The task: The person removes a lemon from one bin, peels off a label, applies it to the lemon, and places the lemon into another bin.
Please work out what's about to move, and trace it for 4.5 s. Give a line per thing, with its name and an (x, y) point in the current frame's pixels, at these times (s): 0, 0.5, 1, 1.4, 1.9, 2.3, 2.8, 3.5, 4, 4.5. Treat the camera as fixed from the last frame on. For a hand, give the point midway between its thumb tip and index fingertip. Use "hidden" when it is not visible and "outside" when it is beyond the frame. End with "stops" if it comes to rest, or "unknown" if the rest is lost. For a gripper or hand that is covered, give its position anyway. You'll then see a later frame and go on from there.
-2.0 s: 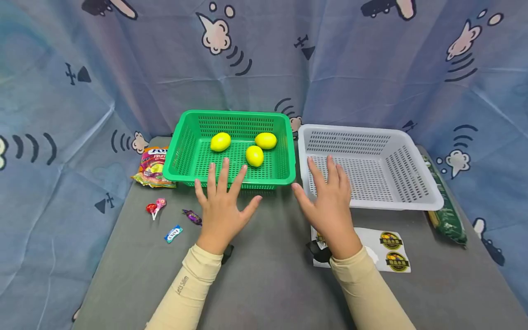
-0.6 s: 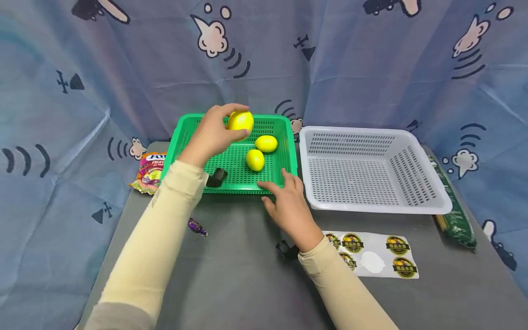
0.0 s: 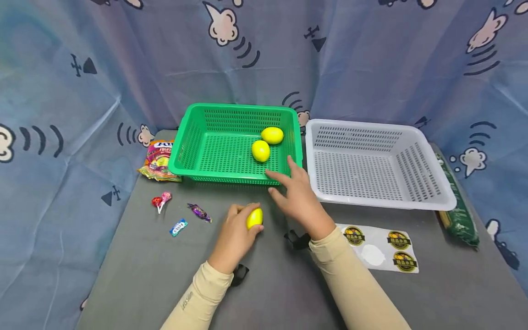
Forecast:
yellow lemon: (254, 219) (255, 216) (255, 216) (255, 216) (255, 216) (267, 217) (279, 221) (277, 219) (277, 219) (274, 216)
round black and gold sticker: (332, 235) (332, 235) (331, 238) (329, 242) (339, 242) (301, 227) (288, 223) (282, 219) (281, 219) (275, 218)
white sticker backing sheet: (369, 247) (366, 246) (365, 248) (359, 249) stops
left hand: (270, 215) (331, 237) (341, 235) (339, 235) (279, 211) (280, 216) (288, 216) (280, 211) (281, 212) (277, 209)
right hand: (282, 180) (353, 228) (353, 236) (347, 241) (355, 241) (321, 228) (307, 223) (301, 214) (288, 214) (283, 211)

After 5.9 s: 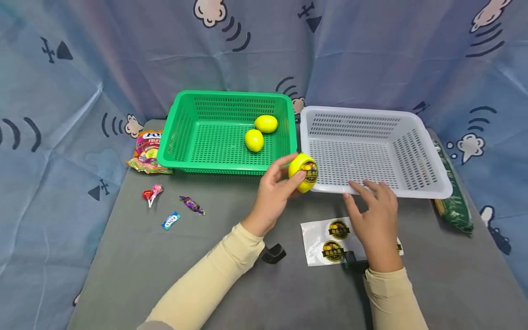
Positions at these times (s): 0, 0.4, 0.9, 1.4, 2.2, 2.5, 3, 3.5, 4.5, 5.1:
yellow lemon: (303, 172) (338, 157) (347, 164) stops
yellow lemon: (254, 140) (254, 140) (254, 140) (254, 140) (252, 125) (252, 205) (254, 212) stops
round black and gold sticker: (309, 171) (318, 170) (330, 168) (343, 167) stops
white sticker backing sheet: (350, 241) (350, 241) (350, 241) (350, 241) (350, 241) (350, 241) (350, 241) (352, 238) (341, 232) (328, 222)
left hand: (311, 165) (355, 141) (291, 192) (259, 144) (268, 133) (268, 198) (300, 217) (344, 234) (340, 221) (287, 206)
right hand: (358, 190) (358, 189) (351, 173) (280, 165) (279, 166) (279, 166) (318, 177) (355, 240) (360, 230) (357, 225)

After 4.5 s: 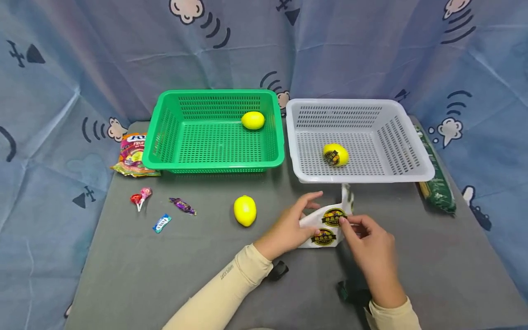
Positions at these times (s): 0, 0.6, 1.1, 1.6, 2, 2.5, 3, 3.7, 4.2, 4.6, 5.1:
yellow lemon: (245, 210) (245, 210) (254, 203) (266, 202) (269, 204) (259, 201) (261, 205) (264, 209) (252, 197) (312, 151) (313, 155)
round black and gold sticker: (333, 217) (331, 211) (279, 207) (276, 205) (274, 208) (264, 199) (264, 204) (268, 207) (252, 194) (312, 144) hidden
white sticker backing sheet: (332, 223) (318, 215) stops
left hand: (330, 212) (278, 201) (270, 201) (275, 194) (274, 195) (262, 190) (262, 192) (270, 197) (258, 185) (327, 139) (351, 141)
right hand: (351, 219) (347, 214) (297, 209) (290, 207) (294, 206) (296, 194) (273, 193) (271, 199) (334, 174) (350, 177) (350, 178)

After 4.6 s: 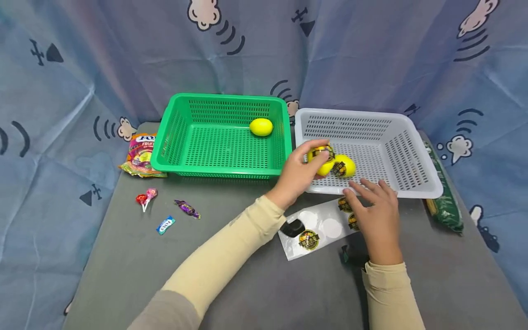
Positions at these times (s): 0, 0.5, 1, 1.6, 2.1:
left hand: (335, 149) (360, 152) (285, 197) (258, 147) unknown
right hand: (357, 188) (357, 189) (335, 168) (267, 172) unknown

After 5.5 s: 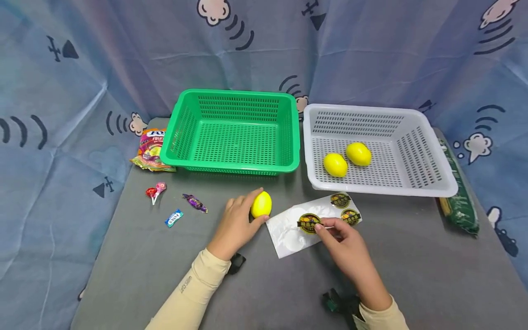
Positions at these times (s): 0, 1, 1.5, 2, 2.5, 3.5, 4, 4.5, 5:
yellow lemon: (262, 205) (298, 214) (288, 207) (289, 210) (278, 204) (281, 208) (272, 206) (262, 198) hidden
round black and gold sticker: (309, 223) (322, 206) (296, 213) (293, 215) (280, 203) (283, 210) (271, 203) (256, 202) hidden
left hand: (274, 203) (314, 213) (293, 194) (296, 199) (281, 192) (284, 197) (278, 193) (275, 193) unknown
right hand: (324, 225) (333, 207) (310, 216) (310, 216) (303, 198) (285, 204) (290, 207) (326, 195) unknown

